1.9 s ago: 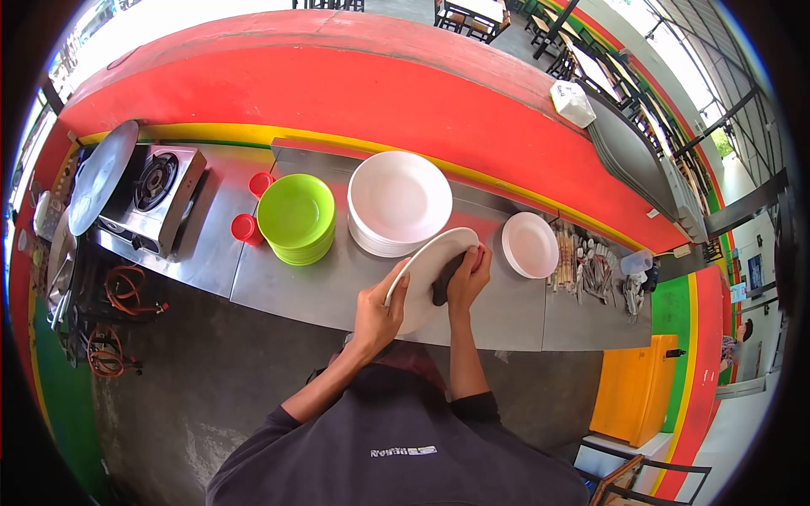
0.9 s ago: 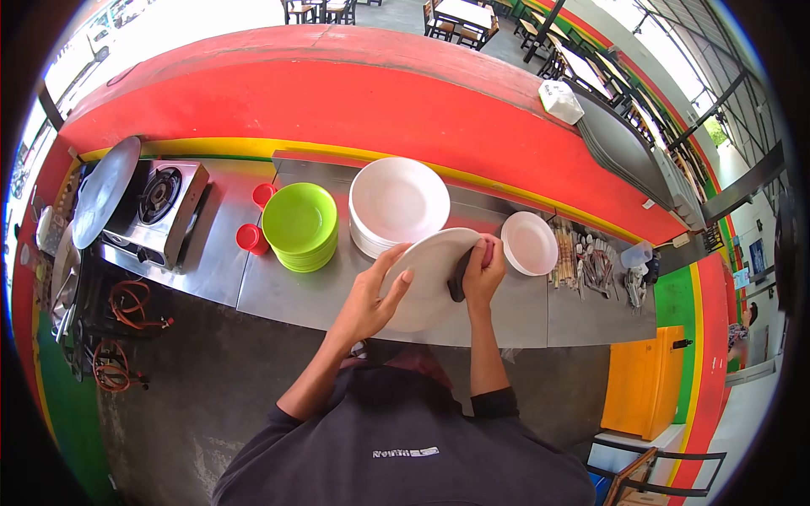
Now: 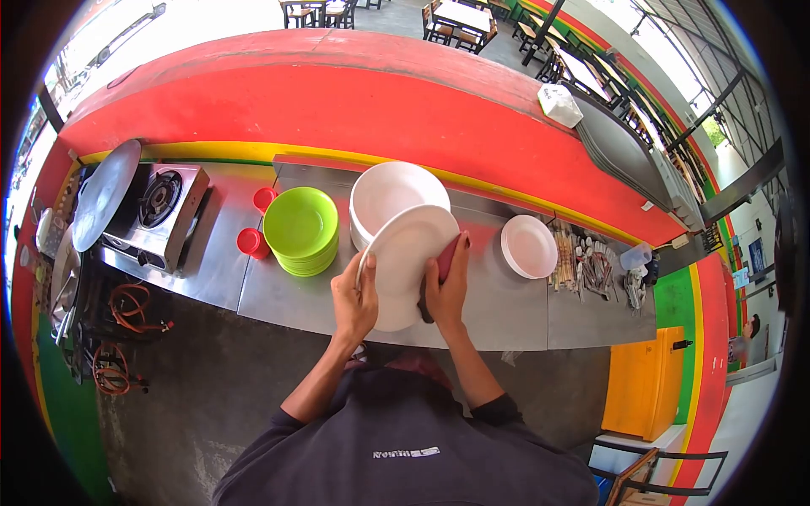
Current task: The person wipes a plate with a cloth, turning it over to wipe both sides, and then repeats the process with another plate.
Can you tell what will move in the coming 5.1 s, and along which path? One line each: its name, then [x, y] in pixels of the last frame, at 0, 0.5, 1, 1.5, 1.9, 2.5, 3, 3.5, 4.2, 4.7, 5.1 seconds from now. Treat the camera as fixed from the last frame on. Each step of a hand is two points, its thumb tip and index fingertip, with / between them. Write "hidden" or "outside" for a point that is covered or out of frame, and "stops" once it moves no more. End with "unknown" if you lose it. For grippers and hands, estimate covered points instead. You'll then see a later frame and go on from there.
white plate: [408, 264] [401, 246] [389, 262] [407, 283] [411, 310] [412, 281] [427, 295] [459, 292] [530, 329] [529, 333] [543, 358]
maroon and gray cloth: [439, 271] [402, 312] [439, 311] [479, 297] [439, 269] [456, 281] [464, 286] [492, 299] [550, 304] [547, 315] [556, 319]
left hand: [371, 257]/[373, 248] [345, 241]/[358, 248] [338, 245]/[340, 222] [337, 260]/[359, 271] [403, 281]/[398, 295] [372, 268]/[365, 296] [408, 284]/[390, 307] [433, 280]/[427, 301] [536, 302]/[517, 315] [538, 314]/[521, 323] [546, 323]/[534, 330]
right hand: [435, 259]/[460, 234] [375, 327]/[379, 298] [417, 323]/[416, 314] [472, 272]/[480, 261] [428, 270]/[431, 248] [470, 243]/[456, 237] [475, 250]/[458, 246] [510, 263]/[493, 265] [552, 279]/[544, 277] [552, 280]/[544, 289] [549, 314]/[548, 307]

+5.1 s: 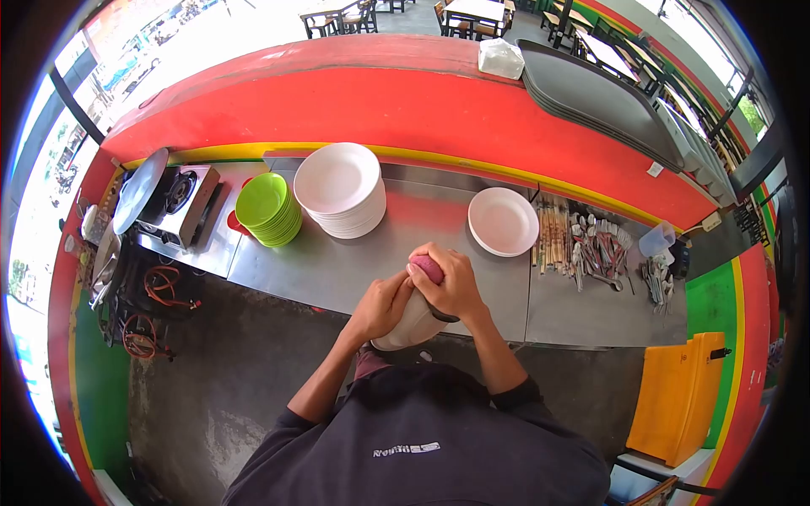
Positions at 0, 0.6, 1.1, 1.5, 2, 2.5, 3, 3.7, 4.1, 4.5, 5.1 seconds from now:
white plate: [413, 321] [422, 291] [431, 279] [434, 281] [430, 318] [401, 236] [377, 238] [371, 248] [372, 278] [391, 274] [455, 248]
maroon and gray cloth: [430, 275] [462, 287] [472, 277] [477, 296] [448, 276] [433, 267] [411, 247] [407, 281] [399, 323] [422, 327] [494, 293]
left hand: [413, 278]/[408, 288] [402, 272]/[394, 286] [397, 275]/[390, 293] [390, 264]/[395, 284] [433, 282]/[428, 289] [346, 227]/[364, 247] [333, 215]/[337, 240] [309, 224]/[309, 240] [326, 237]/[339, 234] [355, 238]/[367, 234] [421, 213]/[431, 219]
right hand: [413, 265]/[419, 259] [469, 244]/[461, 246] [489, 243]/[477, 241] [494, 257]/[481, 257] [429, 274]/[435, 256] [429, 266]/[451, 236] [426, 214]/[432, 201] [432, 242]/[428, 239] [433, 292]/[426, 275] [447, 288]/[444, 277] [507, 261]/[503, 261]

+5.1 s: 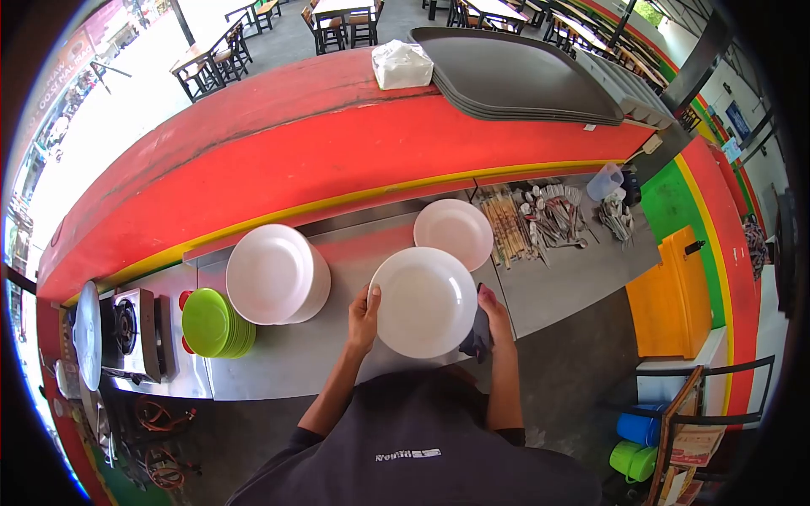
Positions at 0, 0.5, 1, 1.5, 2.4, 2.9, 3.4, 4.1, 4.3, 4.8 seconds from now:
white plate: [423, 302] [458, 267] [453, 246] [451, 236] stops
maroon and gray cloth: [478, 329] [502, 285] [494, 257] [494, 257] [427, 305] [386, 305] [347, 285] [320, 283] [321, 285] [318, 296]
left hand: [376, 288]/[387, 285] [431, 259]/[423, 245] [429, 242]/[416, 228] [429, 246]/[416, 232] [371, 290]/[377, 286] [297, 328]/[309, 322] [215, 320]/[227, 314] [231, 288]/[221, 278] [229, 291]/[220, 279] [225, 303]/[211, 288]
right hand: [480, 295]/[474, 291] [497, 258]/[496, 253] [491, 233]/[491, 231] [499, 237]/[496, 235] [439, 266]/[427, 276] [421, 274]/[395, 272] [383, 275]/[352, 262] [317, 272]/[317, 260] [314, 275]/[317, 262] [315, 278]/[316, 264]

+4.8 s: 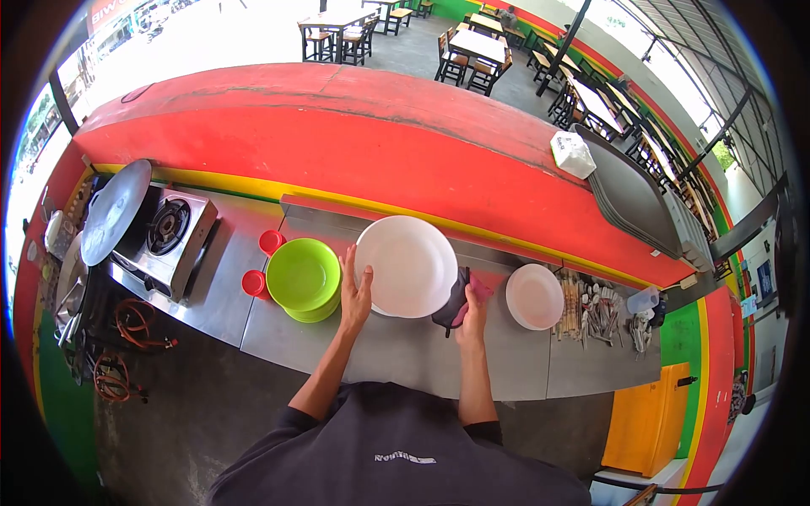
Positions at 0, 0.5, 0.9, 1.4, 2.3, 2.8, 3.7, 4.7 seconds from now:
white plate: [405, 266] [411, 282] [437, 289] [452, 316] [490, 377] [508, 397] [512, 400] [495, 391]
maroon and gray cloth: [459, 301] [492, 302] [438, 310] [481, 305] [477, 389] [514, 381] [513, 386] [505, 412]
left hand: [369, 268]/[353, 246] [360, 277]/[370, 265] [393, 280]/[405, 290] [420, 306]/[428, 296] [465, 379]/[466, 369] [493, 399]/[489, 395] [491, 399]/[491, 395] [468, 401]/[470, 391]
right hand: [469, 286]/[466, 275] [504, 296]/[493, 286] [405, 352]/[413, 340] [445, 324]/[451, 324] [454, 441]/[456, 422] [483, 421]/[481, 399] [492, 424]/[488, 410] [491, 458]/[485, 438]

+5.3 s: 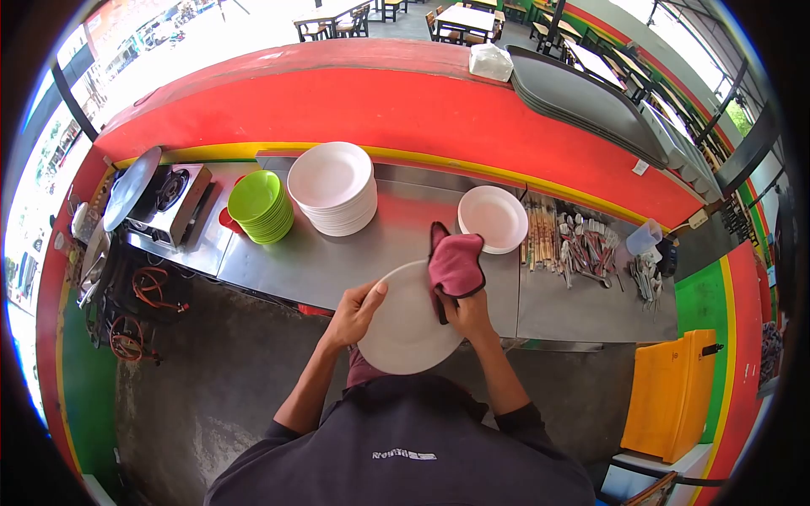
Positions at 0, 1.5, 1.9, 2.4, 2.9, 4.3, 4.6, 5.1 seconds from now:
white plate: [410, 318] [405, 324] [404, 298] [419, 247] [405, 316] [421, 287] [395, 300] [396, 299]
maroon and gray cloth: [454, 264] [458, 301] [457, 292] [438, 303] [462, 308] [487, 279] [452, 272] [448, 280]
left hand: [383, 285]/[392, 289] [394, 294]/[398, 288] [371, 270]/[374, 265] [367, 272]/[369, 266] [390, 289]/[393, 279] [348, 283]/[375, 271] [352, 283]/[356, 307] [354, 278]/[355, 304]
right hand: [437, 292]/[441, 276] [438, 306]/[450, 289] [444, 283]/[456, 270] [431, 286]/[434, 277] [439, 310]/[446, 290] [505, 257]/[492, 262] [438, 264]/[449, 250] [444, 262]/[444, 259]

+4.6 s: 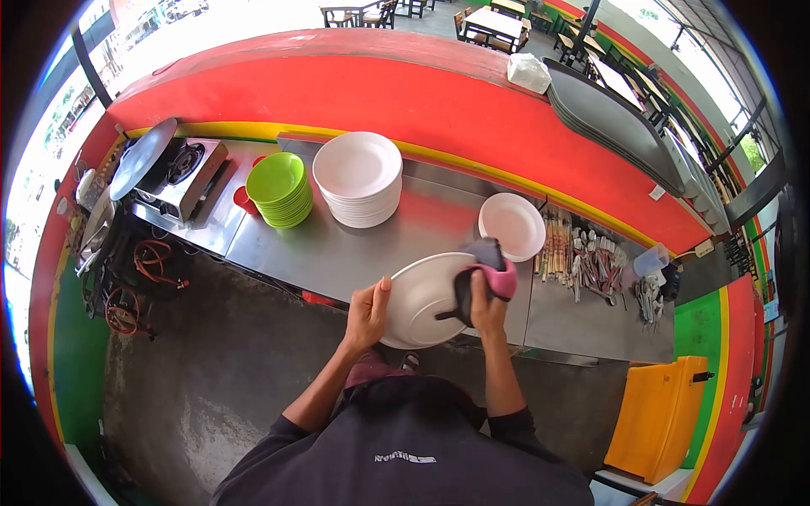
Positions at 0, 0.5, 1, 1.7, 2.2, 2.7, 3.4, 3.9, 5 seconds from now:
white plate: [427, 300] [428, 299] [429, 278] [405, 330] [414, 287] [409, 334] [411, 268] [408, 225] [428, 233]
maroon and gray cloth: [485, 277] [480, 285] [473, 306] [432, 291] [464, 305] [457, 308] [462, 284] [414, 228] [457, 294]
left hand: [385, 279]/[384, 304] [388, 275]/[383, 301] [359, 267]/[380, 289] [402, 291]/[394, 302] [348, 299]/[371, 309] [391, 289]/[384, 306] [349, 235]/[374, 252] [365, 198]/[388, 218] [398, 197]/[409, 185]
right hand: [473, 268]/[483, 255] [479, 267]/[477, 263] [489, 282]/[475, 280] [423, 291]/[429, 275] [477, 284]/[467, 275] [446, 295]/[449, 291] [449, 281]/[448, 279] [377, 253]/[383, 237] [470, 275]/[463, 277]

